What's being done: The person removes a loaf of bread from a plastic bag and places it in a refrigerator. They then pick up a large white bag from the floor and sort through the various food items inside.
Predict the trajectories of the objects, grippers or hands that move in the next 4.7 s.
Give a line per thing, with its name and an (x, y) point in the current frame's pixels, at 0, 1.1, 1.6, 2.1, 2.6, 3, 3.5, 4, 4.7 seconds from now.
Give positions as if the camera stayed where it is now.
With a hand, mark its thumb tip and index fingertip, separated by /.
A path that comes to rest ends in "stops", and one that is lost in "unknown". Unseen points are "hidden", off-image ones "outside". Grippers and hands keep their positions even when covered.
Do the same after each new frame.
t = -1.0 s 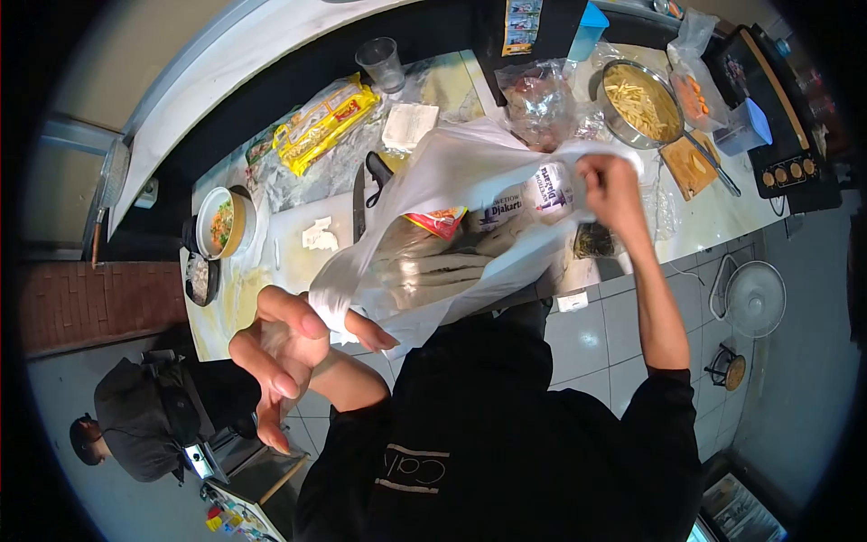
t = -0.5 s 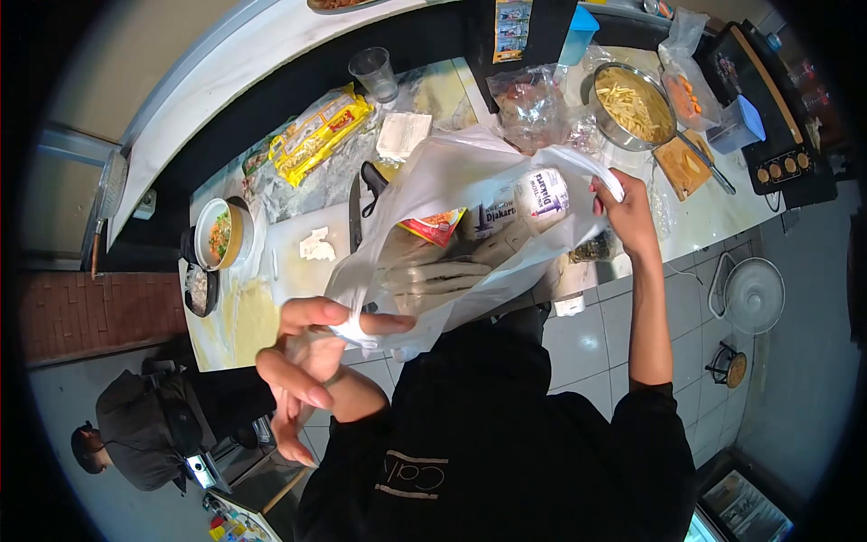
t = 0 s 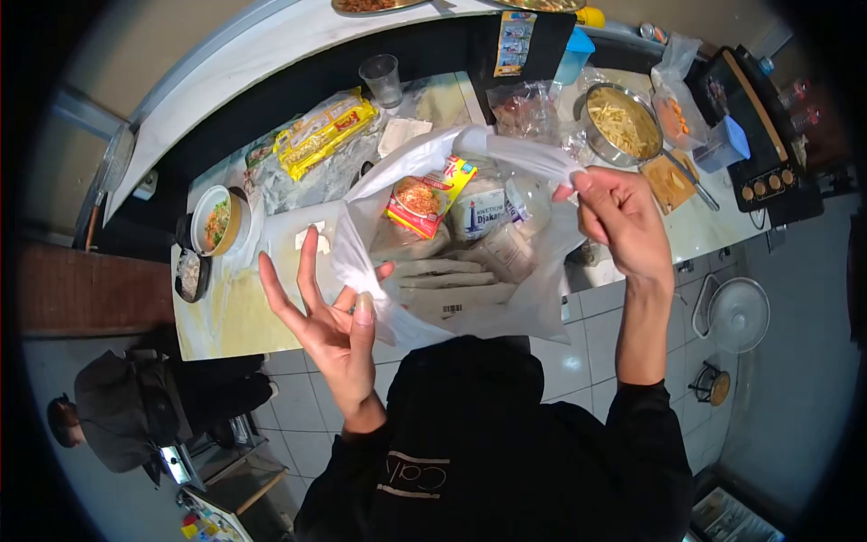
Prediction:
white plastic bag of groceries: (458, 237) (466, 327) (677, 517) (688, 526) (675, 536) (702, 540) (736, 522) (751, 512) (750, 508)
left hand: (369, 298)/(273, 248) (250, 514)/(233, 267) outside outside/(704, 458) (702, 510)/(702, 503) (727, 522)/(716, 524) (749, 515)/(741, 518) (761, 505)/(754, 506) (763, 498)/(757, 499)
right hand: (577, 179)/(562, 194) (700, 177)/(672, 170) (780, 495)/(749, 506) (702, 536)/outside outside outside (734, 527)/(731, 527) (757, 504)/(755, 505) (746, 511)/(746, 511)

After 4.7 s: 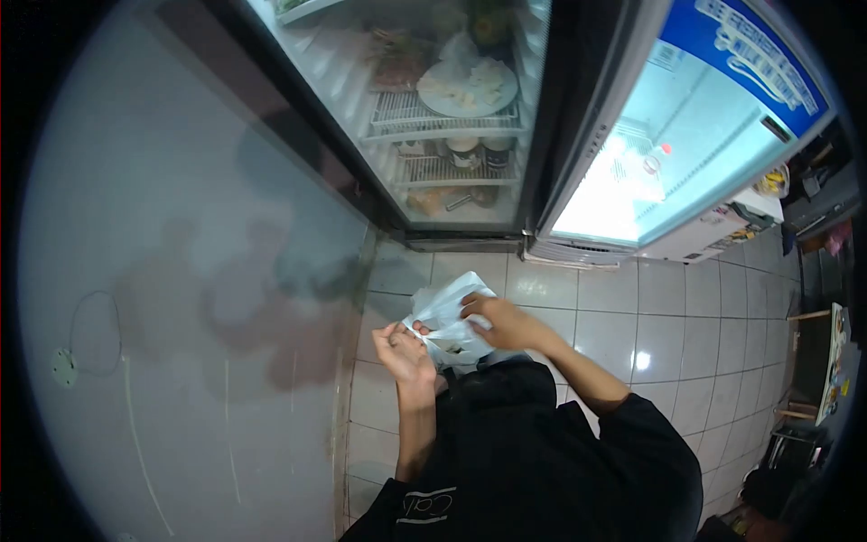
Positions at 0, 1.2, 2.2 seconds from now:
white plastic bag of groceries: (452, 322) (303, 221) (362, 260)
left hand: (380, 323)/(404, 322) (274, 211)/(294, 197) (312, 114)/(306, 100)
right hand: (472, 322)/(464, 314) (309, 239)/(313, 224) (381, 239)/(391, 226)

